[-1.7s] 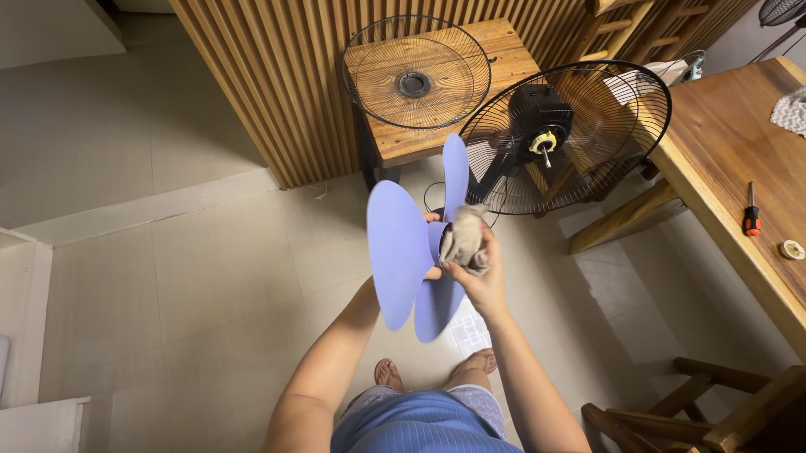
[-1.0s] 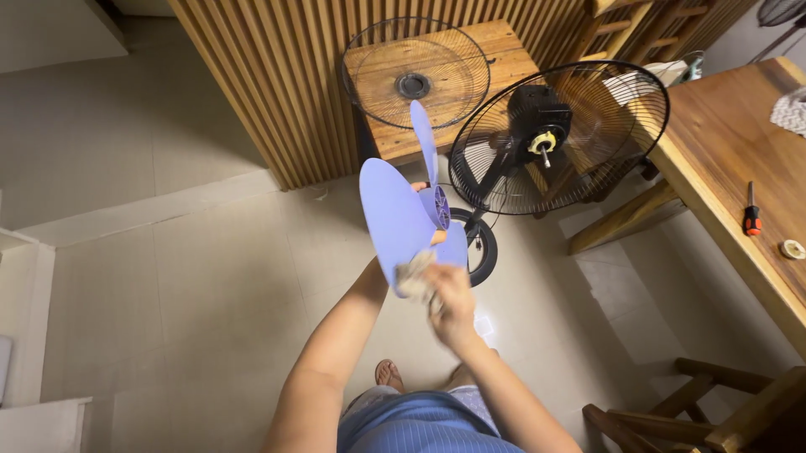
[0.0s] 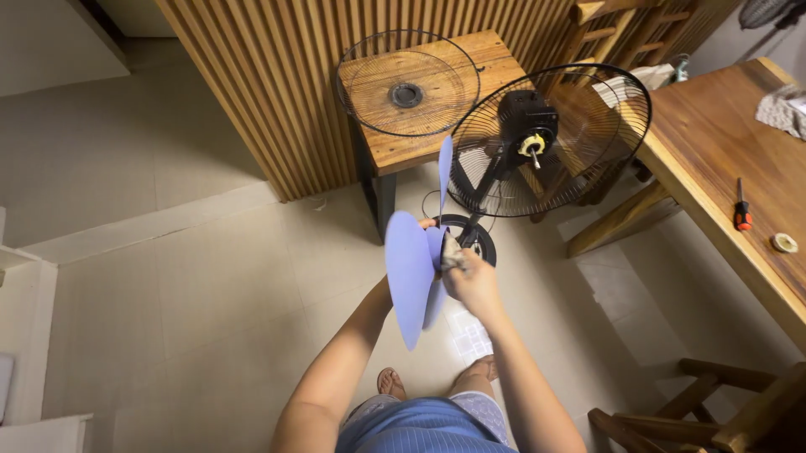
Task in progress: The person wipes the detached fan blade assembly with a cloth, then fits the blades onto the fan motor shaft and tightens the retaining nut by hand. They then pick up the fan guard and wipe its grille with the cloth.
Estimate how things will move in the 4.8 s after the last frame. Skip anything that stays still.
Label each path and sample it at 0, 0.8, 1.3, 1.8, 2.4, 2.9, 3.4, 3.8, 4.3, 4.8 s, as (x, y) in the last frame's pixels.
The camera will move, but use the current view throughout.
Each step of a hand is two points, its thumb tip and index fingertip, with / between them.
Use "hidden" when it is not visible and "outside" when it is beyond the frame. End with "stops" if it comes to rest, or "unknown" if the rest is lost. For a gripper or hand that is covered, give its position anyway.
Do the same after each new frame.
lavender three-blade fan propeller: (431, 248) (432, 252) (441, 252) (414, 234) (425, 232) (429, 235) (418, 246) (408, 230) (419, 229) (404, 218)
crumpled beige cloth: (453, 254) (446, 281) (443, 232) (427, 265) (446, 232) (430, 218) (423, 227) (428, 265) (448, 246) (431, 306)
left hand: (448, 266)/(434, 219) (438, 282)/(439, 233) (423, 269)/(425, 212) (425, 252)/(411, 200) (421, 251)/(418, 204) (421, 249)/(404, 196) (429, 251)/(420, 213) (391, 236)/(385, 210) (430, 245)/(423, 226) (419, 239)/(409, 212)
right hand: (456, 265)/(457, 252) (453, 291)/(444, 278) (433, 274)/(433, 240) (439, 290)/(425, 260) (442, 268)/(436, 241) (424, 272)/(422, 243) (435, 250)/(421, 221) (454, 277)/(438, 260) (439, 268)/(444, 254) (443, 302)/(430, 293)

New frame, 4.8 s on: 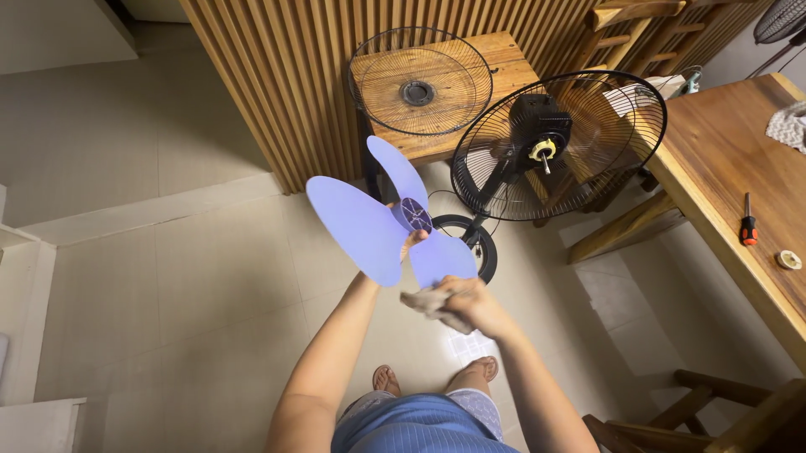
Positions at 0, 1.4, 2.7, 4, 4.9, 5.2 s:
lavender three-blade fan propeller: (412, 216) (435, 233) (420, 213) (436, 215) (455, 231) (438, 237)
crumpled beige cloth: (435, 306) (463, 239) (506, 269) (473, 271) (411, 252) (464, 251)
left hand: (427, 238)/(417, 211) (440, 255)/(438, 216) (441, 234)/(414, 193) (460, 235)/(437, 195) (471, 265)/(462, 215) (441, 262)/(444, 219)
right hand: (447, 302)/(435, 293) (463, 236)/(463, 246) (529, 243)/(517, 246) (483, 267)/(472, 256) (404, 297)/(391, 273) (470, 279)/(463, 267)

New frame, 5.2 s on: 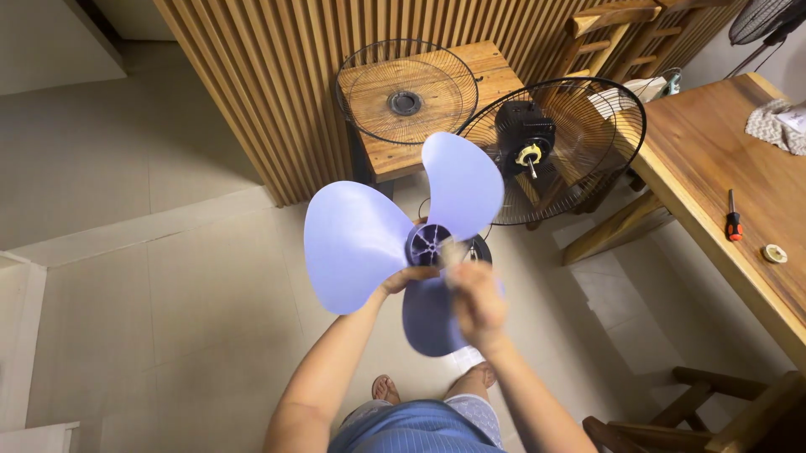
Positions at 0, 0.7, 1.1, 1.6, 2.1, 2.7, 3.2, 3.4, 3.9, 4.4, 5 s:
lavender three-blade fan propeller: (428, 245) (425, 261) (424, 245) (435, 251) (459, 254) (427, 255) (451, 274) (444, 272) (435, 259) (436, 257) (427, 252)
crumpled beige cloth: (453, 258) (496, 198) (486, 262) (446, 302) (463, 306) (532, 294) (506, 255) (520, 248) (520, 230) (464, 247) (456, 252)
left hand: (431, 270)/(434, 227) (420, 291)/(442, 262) (435, 283)/(422, 223) (438, 263)/(430, 226) (419, 253)/(396, 222) (421, 265)/(404, 253) (453, 276)/(427, 267) (444, 273)/(418, 264) (434, 260)/(413, 256) (435, 259)/(421, 242) (423, 251)/(415, 240)
right hand: (461, 286)/(453, 274) (505, 219)/(502, 204) (509, 253)/(507, 241) (445, 273)/(436, 265) (502, 271)/(488, 262) (554, 278)/(537, 261) (469, 254)/(480, 257) (513, 232)/(516, 245) (527, 230)/(546, 226) (473, 263)/(472, 240) (463, 265)/(455, 242)

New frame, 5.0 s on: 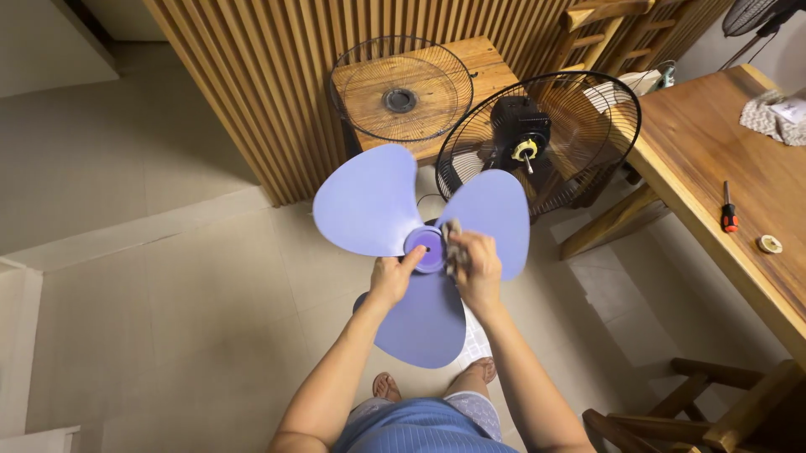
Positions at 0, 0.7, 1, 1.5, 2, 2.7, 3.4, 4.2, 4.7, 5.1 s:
lavender three-blade fan propeller: (424, 249) (407, 224) (414, 211) (409, 206) (428, 233) (436, 246) (371, 197) (327, 146) (352, 141) (404, 189)
crumpled beige cloth: (453, 248) (496, 240) (418, 269) (414, 271) (437, 230) (419, 146) (361, 154) (418, 132) (411, 128) (405, 123)
left hand: (421, 248)/(413, 237) (401, 231)/(403, 225) (406, 231)/(426, 220) (396, 219)/(428, 217) (432, 253)/(427, 232) (437, 267)/(430, 238) (379, 208)/(363, 178) (324, 161)/(323, 142) (347, 159)/(353, 142) (395, 207)/(407, 182)
right hand: (461, 261)/(452, 238) (498, 249)/(503, 229) (424, 295)/(417, 274) (423, 297)/(411, 275) (444, 248)/(441, 216) (420, 172)/(406, 153) (367, 181)/(358, 150) (410, 139)/(415, 127) (416, 161)/(410, 154) (430, 210)/(427, 204)

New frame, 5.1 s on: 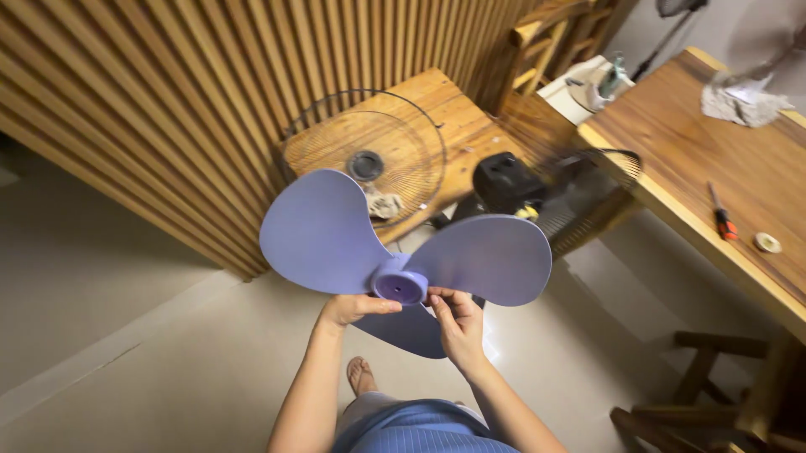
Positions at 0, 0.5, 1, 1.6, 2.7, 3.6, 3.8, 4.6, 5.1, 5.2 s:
lavender three-blade fan propeller: (401, 282) (522, 316) (563, 311) (603, 317) (618, 318) (562, 300) (563, 293) (529, 269) (521, 258) (522, 258)
left hand: (397, 309)/(401, 272) (510, 344)/(505, 323) (535, 344)/(551, 308) (509, 242)/(506, 248) (541, 293)/(543, 296) (517, 241)/(515, 245) (520, 241)/(517, 245) (516, 247)/(519, 248) (505, 251)/(506, 250) (505, 250)/(505, 250)
right hand: (435, 298)/(429, 291) (515, 349)/(546, 324) (541, 326)/(548, 308) (619, 343)/(589, 310) (583, 321)/(656, 317) (562, 306)/(580, 292) (543, 301)/(574, 282) (519, 288)/(558, 261) (514, 275)/(546, 245) (513, 275)/(551, 246)

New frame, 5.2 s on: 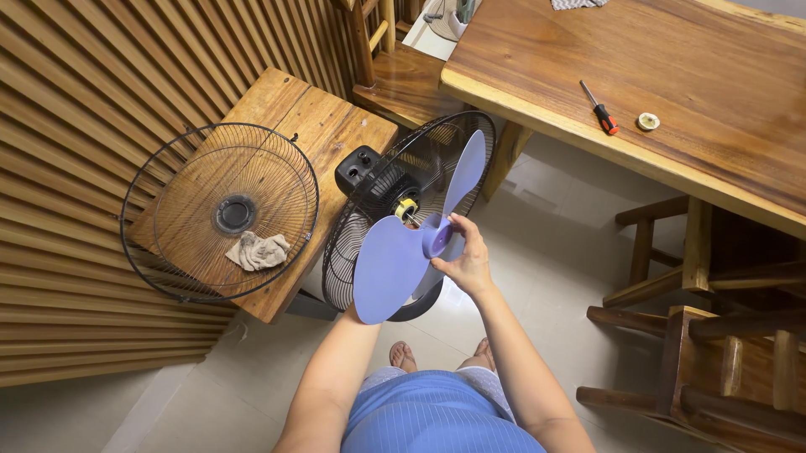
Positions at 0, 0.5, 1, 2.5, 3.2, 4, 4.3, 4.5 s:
left hand: (412, 240)/(414, 237) (424, 232)/(423, 235) (425, 232)/(425, 230) (426, 230)/(432, 235) (430, 227)/(432, 233) (427, 228)/(428, 234) (425, 231)/(429, 232) (412, 252)/(418, 242)

